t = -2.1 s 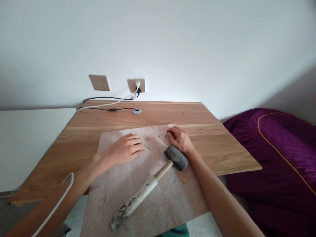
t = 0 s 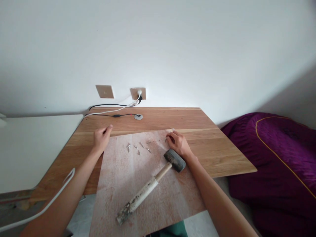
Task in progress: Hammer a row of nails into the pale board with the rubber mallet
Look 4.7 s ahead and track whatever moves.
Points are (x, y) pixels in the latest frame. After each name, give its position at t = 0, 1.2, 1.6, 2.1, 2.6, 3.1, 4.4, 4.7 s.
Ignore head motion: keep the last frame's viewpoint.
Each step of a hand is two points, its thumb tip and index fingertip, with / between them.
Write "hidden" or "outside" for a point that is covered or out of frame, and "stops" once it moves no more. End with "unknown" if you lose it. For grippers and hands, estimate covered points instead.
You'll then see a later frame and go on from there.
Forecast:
pale wooden board: (145, 176) (145, 176) (145, 176) (145, 176) (130, 169) (109, 163) (102, 160) (103, 161)
left hand: (111, 126)/(105, 136) (116, 128)/(111, 136) (116, 128)/(113, 136) (113, 179)/(117, 166) (83, 201)/(78, 179) (47, 205)/(12, 192) (39, 198)/(34, 187) (37, 195)/(33, 188)
right hand: (168, 137)/(166, 139) (167, 138)/(166, 141) (174, 136)/(172, 138) (193, 218)/(192, 180) (166, 204)/(171, 175) (145, 199)/(145, 176) (137, 197)/(137, 176) (139, 198)/(137, 180)

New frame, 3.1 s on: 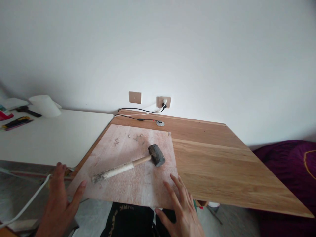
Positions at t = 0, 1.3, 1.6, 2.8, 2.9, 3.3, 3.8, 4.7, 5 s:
pale wooden board: (132, 159) (126, 156) (127, 157) (163, 172) (166, 172) (167, 173) (167, 175) (164, 175) (164, 174)
left hand: (83, 183)/(64, 164) (78, 175)/(73, 165) (77, 172)/(73, 166) (132, 169)/(131, 163) (137, 169)/(132, 164) (134, 167)/(128, 161) (137, 149)/(134, 145) (144, 144)/(144, 141) (146, 131)/(145, 128)
right hand: (162, 206)/(166, 182) (156, 202)/(158, 179) (158, 202)/(157, 183) (226, 226)/(225, 201) (225, 226)/(225, 200) (227, 221)/(226, 196) (229, 213)/(225, 192) (227, 195)/(224, 184) (220, 185)/(219, 181)

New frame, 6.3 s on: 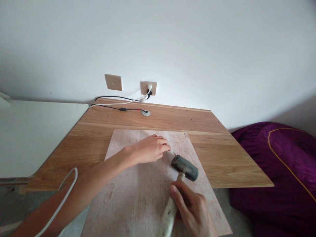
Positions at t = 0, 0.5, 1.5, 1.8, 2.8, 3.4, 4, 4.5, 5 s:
rubber mallet: (178, 188) (187, 191) (208, 198) (209, 199) (213, 202) stops
left hand: (162, 150)/(167, 153) (177, 155)/(178, 157) (176, 141)/(180, 142) (177, 142)/(180, 142) (175, 140)/(179, 142) (175, 141)/(178, 142) (176, 141)/(180, 144) (177, 141)/(181, 143) (162, 149)/(166, 138)

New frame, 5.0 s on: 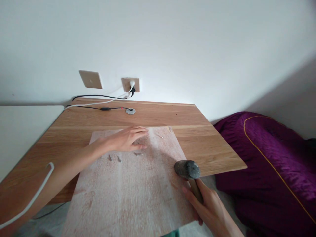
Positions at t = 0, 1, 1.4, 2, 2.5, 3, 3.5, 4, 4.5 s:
left hand: (146, 147)/(151, 135) (151, 143)/(156, 134) (155, 131)/(152, 124) (156, 132)/(153, 126) (153, 134)/(152, 126) (153, 132)/(151, 126) (152, 133)/(151, 126) stops

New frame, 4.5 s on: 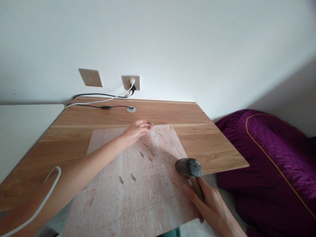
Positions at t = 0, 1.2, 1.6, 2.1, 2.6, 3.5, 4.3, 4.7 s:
rubber mallet: (197, 188) (197, 188) (197, 187) (197, 187) (197, 187) (197, 188) (197, 170) (184, 147)
left hand: (151, 131)/(152, 125) (156, 128)/(155, 129) (155, 127)/(155, 128) (162, 131)/(161, 131) (166, 137)/(163, 134) (164, 136)/(165, 135) (161, 136)/(162, 137) (160, 135)/(163, 136)
right hand: (185, 184)/(185, 187) (184, 185)/(185, 187) (184, 185)/(185, 187) (185, 184)/(186, 187) (185, 184)/(186, 187) (185, 184)/(185, 186) (187, 165)/(191, 172) (174, 139)/(177, 144)

